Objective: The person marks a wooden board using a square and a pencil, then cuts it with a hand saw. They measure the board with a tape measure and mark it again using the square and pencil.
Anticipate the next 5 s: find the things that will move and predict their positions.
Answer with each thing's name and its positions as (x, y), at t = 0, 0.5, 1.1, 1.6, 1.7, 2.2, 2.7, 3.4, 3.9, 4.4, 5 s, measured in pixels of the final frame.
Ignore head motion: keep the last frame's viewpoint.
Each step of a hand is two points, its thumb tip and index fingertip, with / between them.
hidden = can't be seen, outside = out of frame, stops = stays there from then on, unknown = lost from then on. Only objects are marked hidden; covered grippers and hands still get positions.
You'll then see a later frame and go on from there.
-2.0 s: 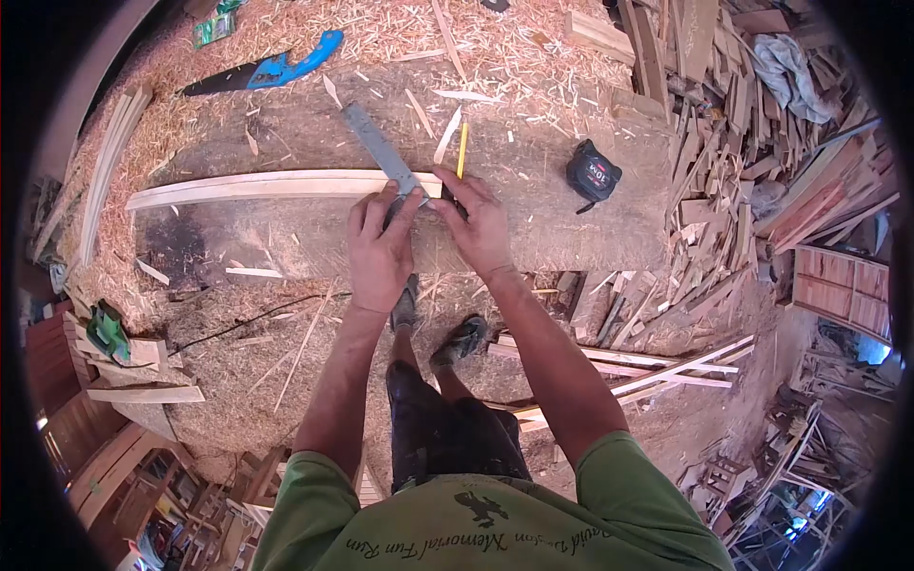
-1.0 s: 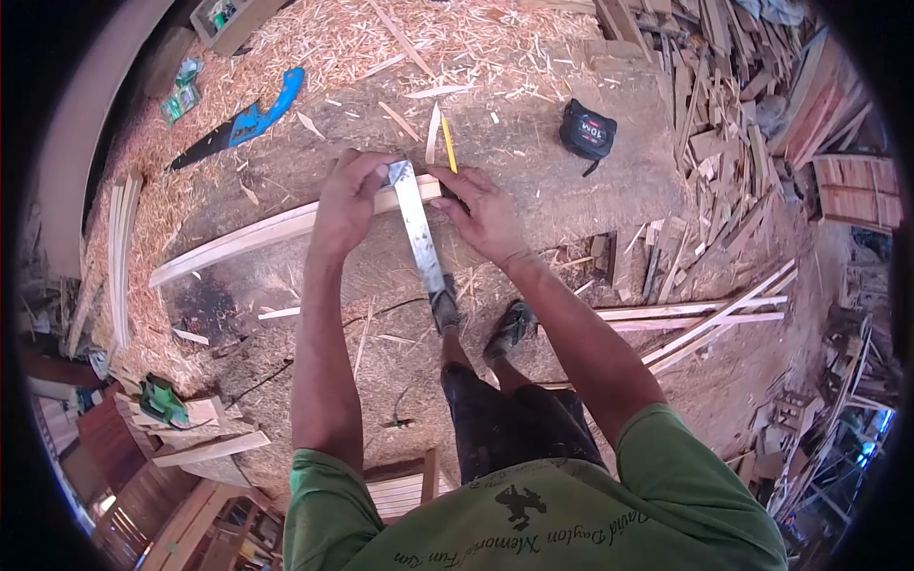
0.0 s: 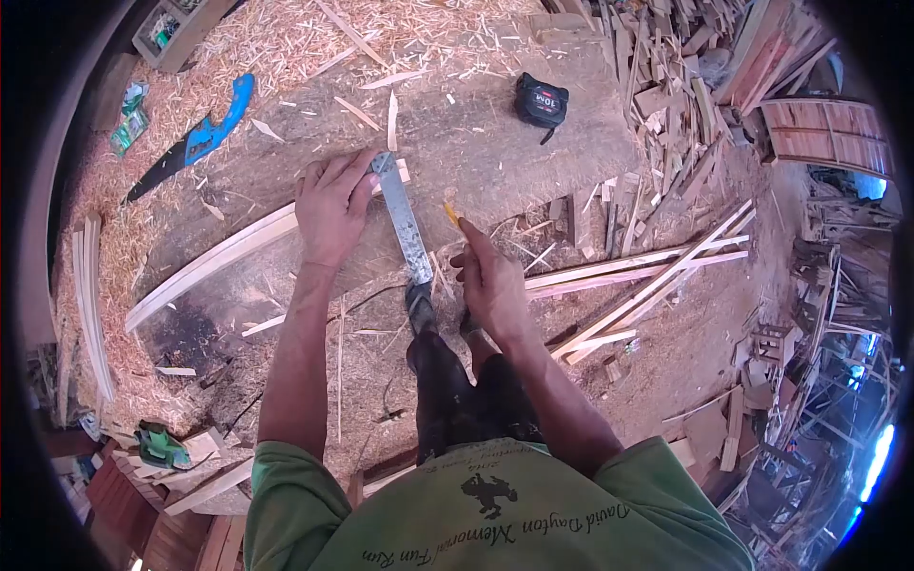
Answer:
metal try square: (398, 206) (398, 204) (396, 203) (369, 183) (363, 184) (193, 192) (248, 178) (232, 167) (352, 182) (359, 175) (357, 173)
yellow pencil: (456, 218) (432, 193) (405, 171) (415, 125) (408, 115) (402, 134) (403, 130) (402, 135) (418, 137) stops
long pale wooden board: (260, 234) (260, 234) (260, 234) (254, 226) (254, 224) (257, 218) (257, 216) (271, 232) (266, 234) (262, 235) (257, 241)
left hand: (373, 179)/(374, 151) (373, 179)/(376, 152) (374, 178)/(374, 151) (340, 164)/(347, 135) (333, 164)/(340, 135) (179, 242)/(180, 241) (219, 223)/(218, 221) (238, 213)/(225, 200) (397, 229)/(395, 195) (394, 228)/(399, 190) (394, 229)/(401, 191)
right hand: (470, 260)/(467, 220) (444, 240)/(443, 198) (432, 217)/(418, 174) (418, 184)/(407, 140) (405, 176)/(398, 132) (405, 180)/(398, 148) (406, 173)/(401, 149) (421, 189)/(399, 152) (416, 198)/(409, 162) stops

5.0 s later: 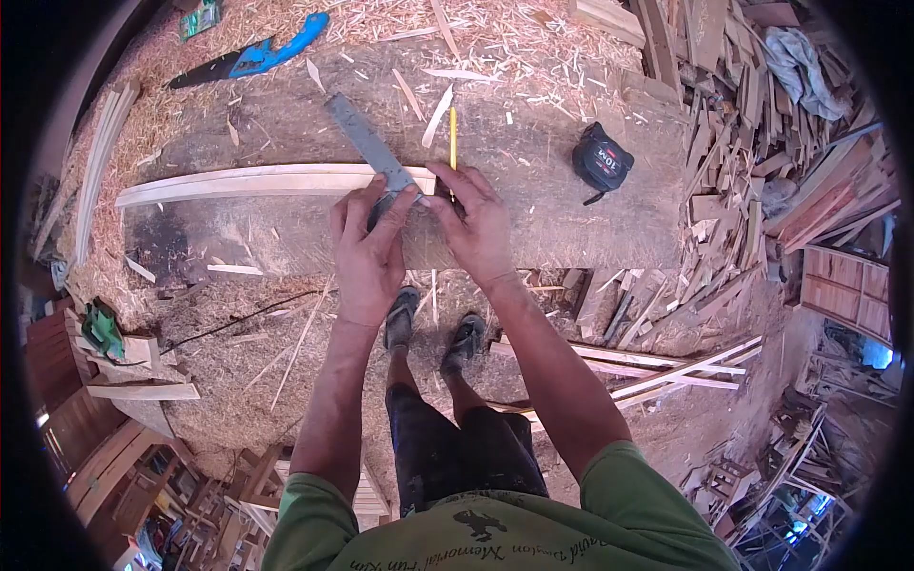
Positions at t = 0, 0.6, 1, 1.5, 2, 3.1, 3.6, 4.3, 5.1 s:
metal try square: (377, 153) (377, 152) (375, 153) (376, 150) (375, 148) (374, 151) (375, 155) (267, 70) (267, 70)
yellow pencil: (453, 140) (452, 141) (453, 141) (453, 139) (437, 196) (439, 166) (622, 205) hidden hidden
long pale wooden board: (271, 180) (271, 180) (271, 180) (271, 180) (271, 180) (271, 180) (271, 180) (265, 216) (279, 211)
left hand: (392, 229)/(414, 191) (393, 228)/(412, 190) (393, 229)/(412, 189) (393, 226)/(408, 187) (395, 235)/(406, 187) (398, 229)/(412, 187) (395, 229)/(414, 189) (249, 226)/(256, 189) (265, 205)/(270, 169)
right hand: (429, 199)/(434, 165) (429, 200)/(434, 166) (431, 201)/(435, 167) (432, 196)/(436, 160) (473, 241)/(453, 195) (476, 200)/(454, 171) (658, 285)/(651, 251) unknown

